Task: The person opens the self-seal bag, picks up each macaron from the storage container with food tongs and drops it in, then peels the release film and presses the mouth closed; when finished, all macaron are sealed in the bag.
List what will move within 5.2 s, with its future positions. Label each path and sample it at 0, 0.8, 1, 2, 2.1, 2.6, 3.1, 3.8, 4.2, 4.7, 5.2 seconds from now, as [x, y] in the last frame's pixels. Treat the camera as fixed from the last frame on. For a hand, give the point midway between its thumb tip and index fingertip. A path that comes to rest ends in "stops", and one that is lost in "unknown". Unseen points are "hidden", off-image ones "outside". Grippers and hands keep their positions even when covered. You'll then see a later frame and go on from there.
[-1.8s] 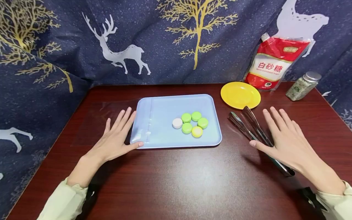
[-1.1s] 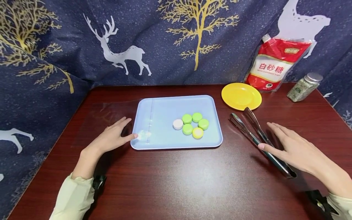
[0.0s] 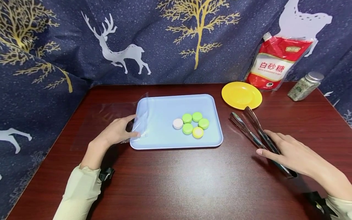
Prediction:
clear self-seal plastic bag: [112, 122] [114, 125] [114, 126] [115, 127] [115, 127] [116, 128] [119, 129] [137, 132] [147, 137] [149, 136] [150, 136]
metal food tongs: [262, 141] [262, 141] [262, 141] [258, 124] [257, 124] [256, 125] [256, 125] [215, 115] [193, 116] [197, 115] [198, 116]
left hand: [137, 125] [138, 128] [139, 129] [134, 129] [134, 129] [134, 129] [137, 124] [156, 133] [167, 142] [179, 145] [182, 148]
right hand: [261, 142] [263, 144] [264, 145] [269, 135] [268, 135] [268, 135] [267, 136] [219, 138] [188, 137] [189, 135] [188, 133]

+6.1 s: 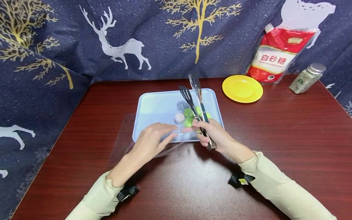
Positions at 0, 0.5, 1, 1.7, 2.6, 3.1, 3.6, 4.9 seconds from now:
clear self-seal plastic bag: [151, 138] [146, 137] [141, 132] [139, 129] [139, 130] [140, 131] [139, 131] [138, 134]
metal food tongs: [200, 111] [202, 112] [233, 107] [248, 121] [241, 123] [238, 123] [237, 124] [222, 121]
green macaron: [208, 116] [208, 116] [208, 116] [208, 116] [208, 116] [208, 116] [206, 116] [187, 116]
left hand: [177, 132] [167, 126] [158, 125] [153, 125] [155, 124] stops
right hand: [193, 125] [198, 129] [241, 119] [257, 127] [250, 128] [247, 128] [247, 128] [234, 126]

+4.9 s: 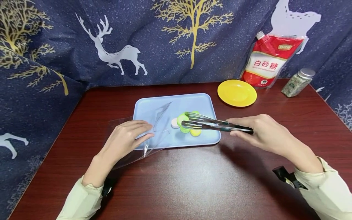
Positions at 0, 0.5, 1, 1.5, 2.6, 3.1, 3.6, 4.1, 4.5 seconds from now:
metal food tongs: [217, 125] [198, 131] [185, 138] [177, 141] [185, 133] [221, 123] [232, 117] [227, 117] [225, 119]
green macaron: [183, 121] [167, 132] [157, 140] [150, 144] [149, 142] stops
left hand: [152, 132] [155, 133] [157, 135] [158, 136] [156, 134] stops
right hand: [229, 129] [209, 134] [198, 139] [190, 142] [197, 136] [233, 129] [243, 123] [237, 123] [234, 124]

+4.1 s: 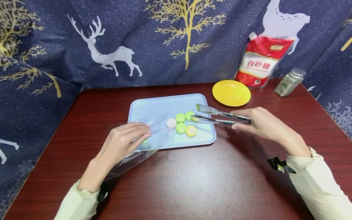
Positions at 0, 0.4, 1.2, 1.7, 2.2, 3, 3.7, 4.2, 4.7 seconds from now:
metal food tongs: [222, 117] [219, 119] [216, 119] [216, 118] [218, 117] [218, 117] [219, 119] [220, 128] [218, 130]
green macaron: [190, 116] [190, 116] [190, 116] [190, 116] [191, 115] [188, 115] [178, 115] stops
right hand: [232, 123] [229, 124] [225, 124] [227, 125] [228, 123] [230, 123] [230, 125] [231, 132] [230, 134]

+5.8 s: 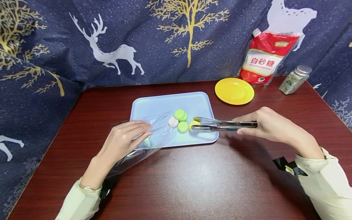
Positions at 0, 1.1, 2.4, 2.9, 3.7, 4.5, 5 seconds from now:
metal food tongs: [225, 125] [212, 126] [183, 132] [175, 135] [170, 137] [209, 123] [217, 123]
yellow macaron: [195, 126] [180, 127] [159, 134] [153, 138] [148, 144] stops
right hand: [235, 131] [223, 129] [194, 134] [188, 136] [184, 136] [221, 127] [228, 126]

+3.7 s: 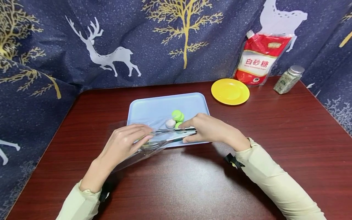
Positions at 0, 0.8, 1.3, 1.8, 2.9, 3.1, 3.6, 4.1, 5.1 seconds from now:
metal food tongs: [167, 137] [205, 123] [213, 123] [207, 126] [205, 126] [206, 126] [208, 124] [209, 123] [206, 125]
right hand: [181, 136] [217, 126] [223, 126] [218, 129] [216, 133] [216, 132] [219, 129] [220, 127] [218, 129]

